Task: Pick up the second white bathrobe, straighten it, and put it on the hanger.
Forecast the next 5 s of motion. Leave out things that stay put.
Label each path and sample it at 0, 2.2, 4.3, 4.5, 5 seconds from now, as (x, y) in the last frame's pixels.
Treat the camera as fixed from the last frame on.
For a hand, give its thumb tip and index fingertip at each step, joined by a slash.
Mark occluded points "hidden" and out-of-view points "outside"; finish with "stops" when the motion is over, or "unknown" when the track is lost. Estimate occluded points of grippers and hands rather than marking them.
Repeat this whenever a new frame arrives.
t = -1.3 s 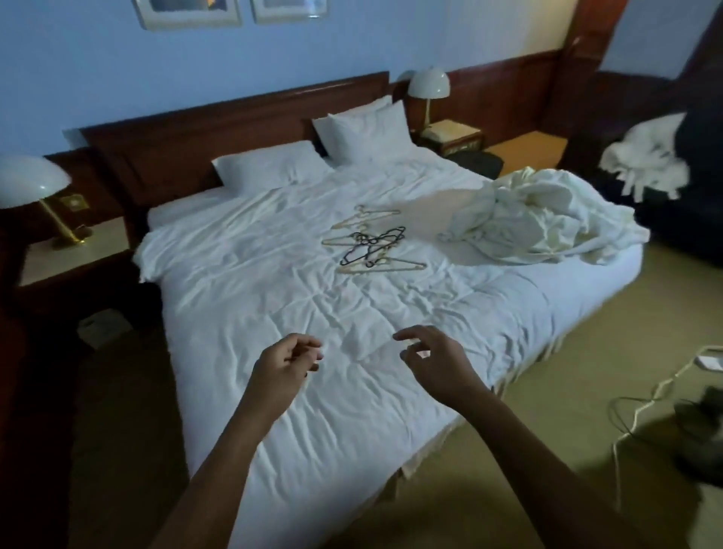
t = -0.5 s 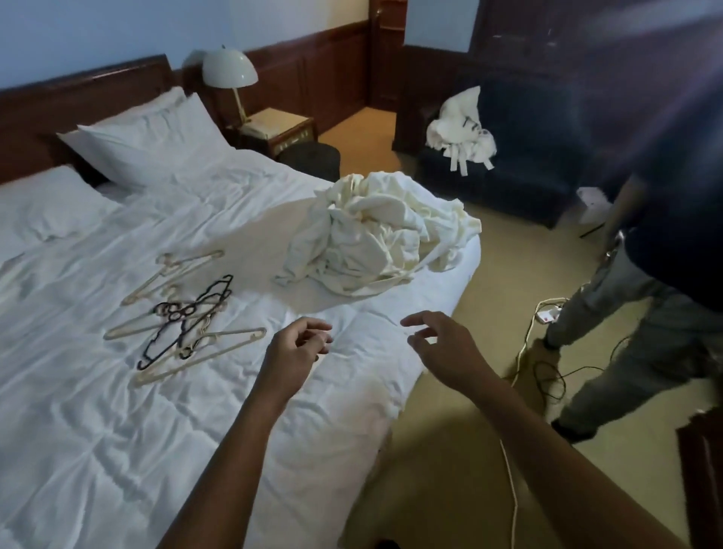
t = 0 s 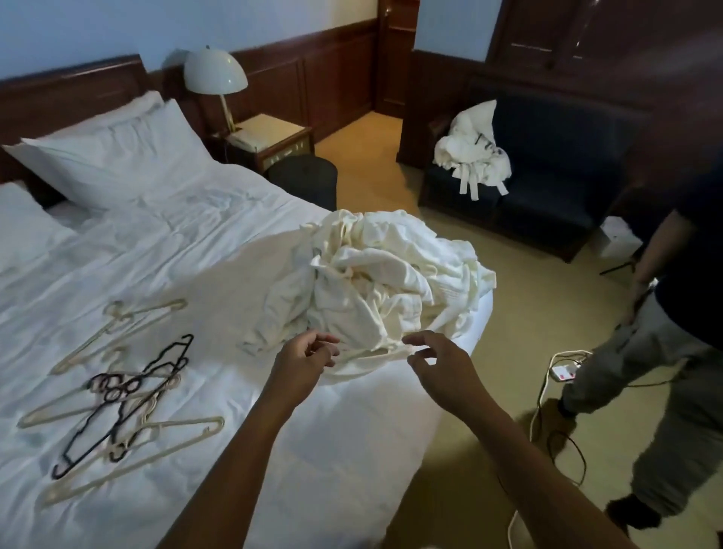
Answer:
white bathrobe: (367, 289) (239, 384) outside outside outside
left hand: (332, 348)/(338, 345) (78, 429)/(92, 423) outside outside outside
right hand: (412, 356)/(404, 339) (307, 369)/(302, 339) outside/(231, 537) outside (158, 526)/(144, 513)

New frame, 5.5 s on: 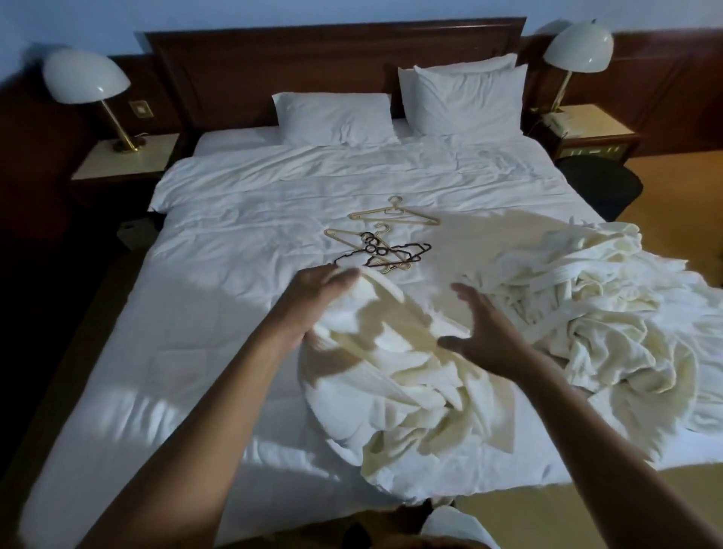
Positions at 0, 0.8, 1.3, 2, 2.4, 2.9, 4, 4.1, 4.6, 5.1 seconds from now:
white bathrobe: (401, 379) (430, 320) (436, 290) (449, 266) (434, 213) (437, 182) (415, 253) (420, 254) (420, 160) (430, 239)
left hand: (360, 274)/(356, 287) (336, 244)/(341, 242) (370, 198)/(368, 216) (329, 272)/(323, 268) (305, 67)/(294, 69) (320, 15)/(312, 16) (304, 88)/(319, 61) (300, 128)/(307, 111) (268, 91)/(262, 79) (441, 122)/(441, 113)
right hand: (440, 344)/(454, 290) (482, 253)/(480, 250) (463, 230)/(468, 225) (515, 134)/(506, 136) (573, 85)/(558, 97) (552, 4)/(539, 12) (440, 216)/(443, 217) (470, 177)/(471, 177) outside (431, 189)/(426, 140)

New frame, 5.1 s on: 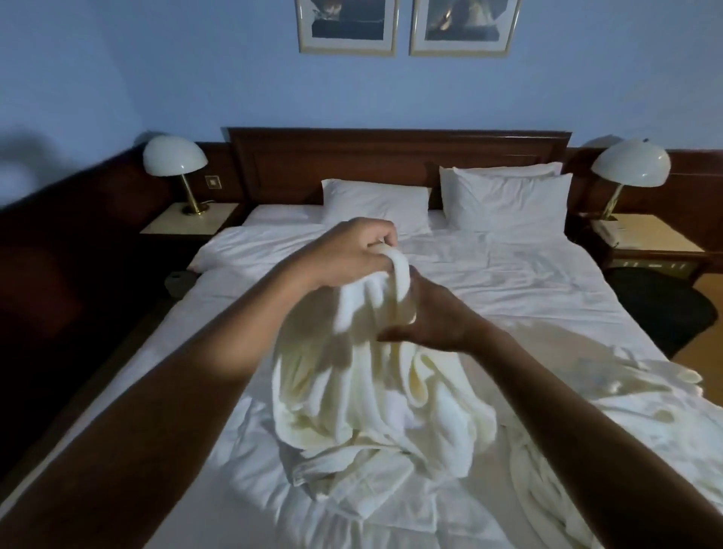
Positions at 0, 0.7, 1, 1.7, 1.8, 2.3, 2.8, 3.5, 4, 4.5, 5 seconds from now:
white bathrobe: (367, 391) (402, 394) (390, 426) (387, 440) (385, 450) (373, 454) (375, 446) (381, 445) (371, 472) (381, 479) (382, 474)
beige plastic hanger: hidden hidden hidden (355, 361) (355, 361) (356, 385) (367, 341) (397, 425) (386, 440) (377, 436) (381, 405)
left hand: (390, 266)/(391, 258) (294, 352)/(305, 366) (301, 345)/(300, 367) (356, 412)/(344, 417) (336, 412)/(325, 420) (313, 418)/(310, 431) (326, 385)/(310, 405) (335, 336)/(352, 357) (359, 353)/(364, 359) (383, 350)/(389, 363) (377, 394)/(377, 376)
right hand: (382, 329)/(390, 273) (469, 302)/(463, 320) (436, 335)/(439, 347) (377, 382)/(378, 392) (380, 387)/(383, 401) (382, 413)/(380, 394) (401, 369)/(387, 358) (419, 388)/(454, 424) (406, 400)/(447, 431) (391, 406)/(430, 429) (399, 376)/(424, 396)

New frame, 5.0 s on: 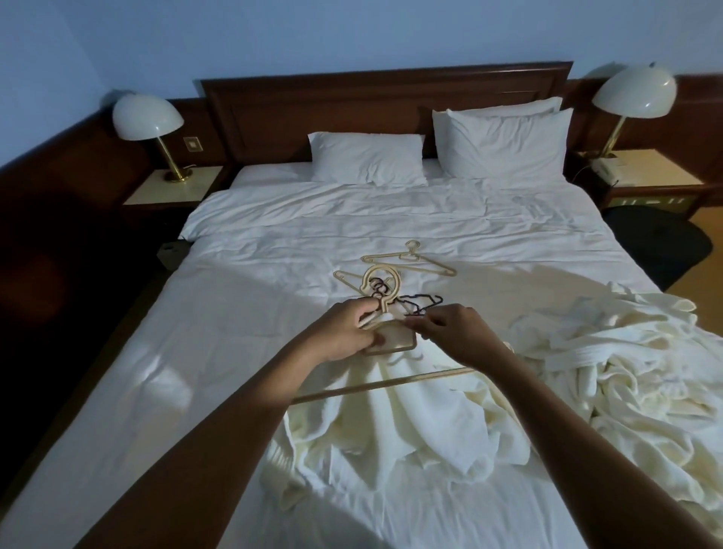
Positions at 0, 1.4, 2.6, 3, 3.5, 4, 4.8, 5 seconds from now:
white bathrobe: (395, 413) (399, 374) (405, 367) (404, 380) (411, 300) (452, 194) (348, 434) (333, 464)
beige plastic hanger: (390, 351) (420, 308) (390, 277) (406, 297) (436, 185) (464, 25) (349, 318) (342, 340)
left hand: (385, 340)/(385, 323) (348, 327)/(326, 307) (369, 269)/(348, 279) (396, 288)/(376, 287) (381, 299)/(326, 272) (470, 267)/(445, 259) (374, 489)/(379, 431) (331, 539)/(323, 509)
right hand: (406, 321)/(432, 339) (423, 277)/(429, 274) (436, 291)/(435, 291) (422, 304)/(427, 289) (462, 184)/(484, 204) (498, 29)/(501, 63) (366, 317)/(378, 319) (358, 337)/(366, 341)

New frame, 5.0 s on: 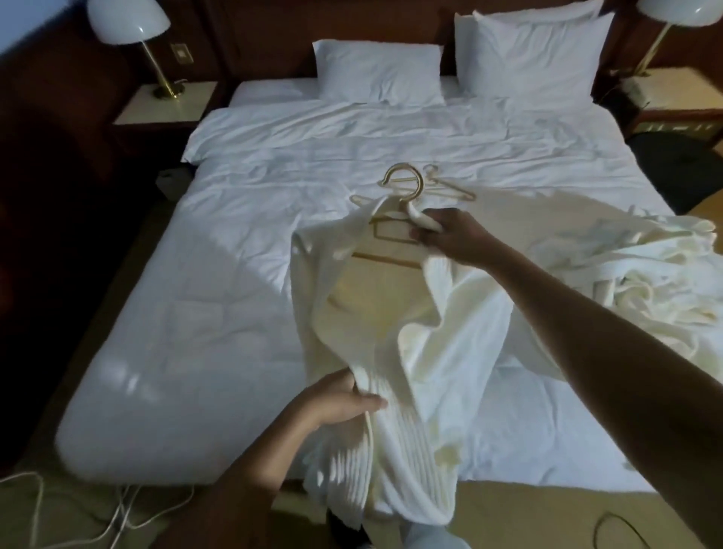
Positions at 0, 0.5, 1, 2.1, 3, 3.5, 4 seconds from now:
white bathrobe: (390, 345) (379, 379) (376, 376) (408, 303) (403, 317) (269, 350) outside
beige plastic hanger: (393, 238) (382, 281) (353, 268) (367, 195) (413, 193) (286, 183) outside
left hand: (392, 402)/(378, 385) (320, 265)/(286, 267) (300, 269)/(276, 272) (330, 204)/(314, 209) (300, 343)/(286, 350) (26, 316)/(42, 338) outside
right hand: (410, 234)/(420, 236) (414, 284)/(432, 284) (517, 342)/(517, 332) (585, 229)/(590, 217) (420, 178)/(430, 176) (297, 162)/(316, 171) outside

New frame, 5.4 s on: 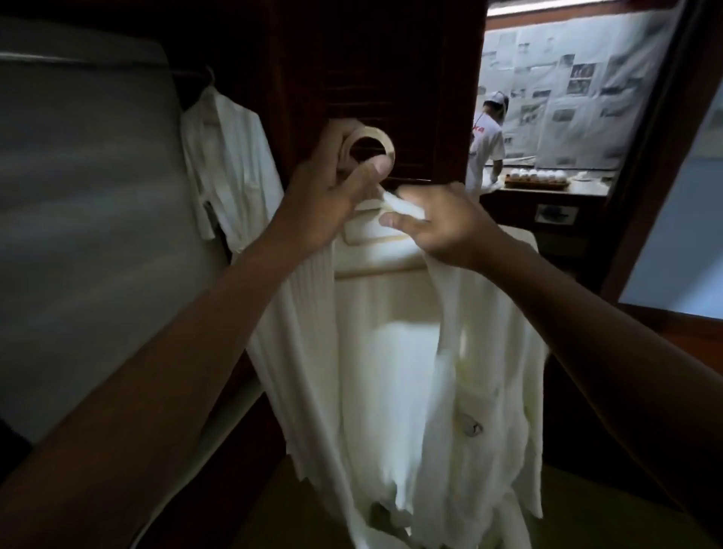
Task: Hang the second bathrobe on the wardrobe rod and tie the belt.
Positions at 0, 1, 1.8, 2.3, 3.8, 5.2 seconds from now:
white bathrobe: (401, 368) (303, 291) (232, 242) (206, 208) (241, 175) (232, 182)
beige plastic hanger: (373, 238) (272, 208) (208, 169) (180, 115) (218, 111) (212, 108)
left hand: (378, 159)/(368, 145) (262, 140)/(265, 158) (192, 101)/(197, 115) (226, 176)/(219, 173) (196, 147)/(190, 130) (197, 123)/(194, 114)
right hand: (382, 214)/(408, 222) (338, 223)/(326, 199) (212, 156)/(225, 160) (184, 101)/(199, 110) (217, 97)/(227, 101) (231, 113)/(228, 105)

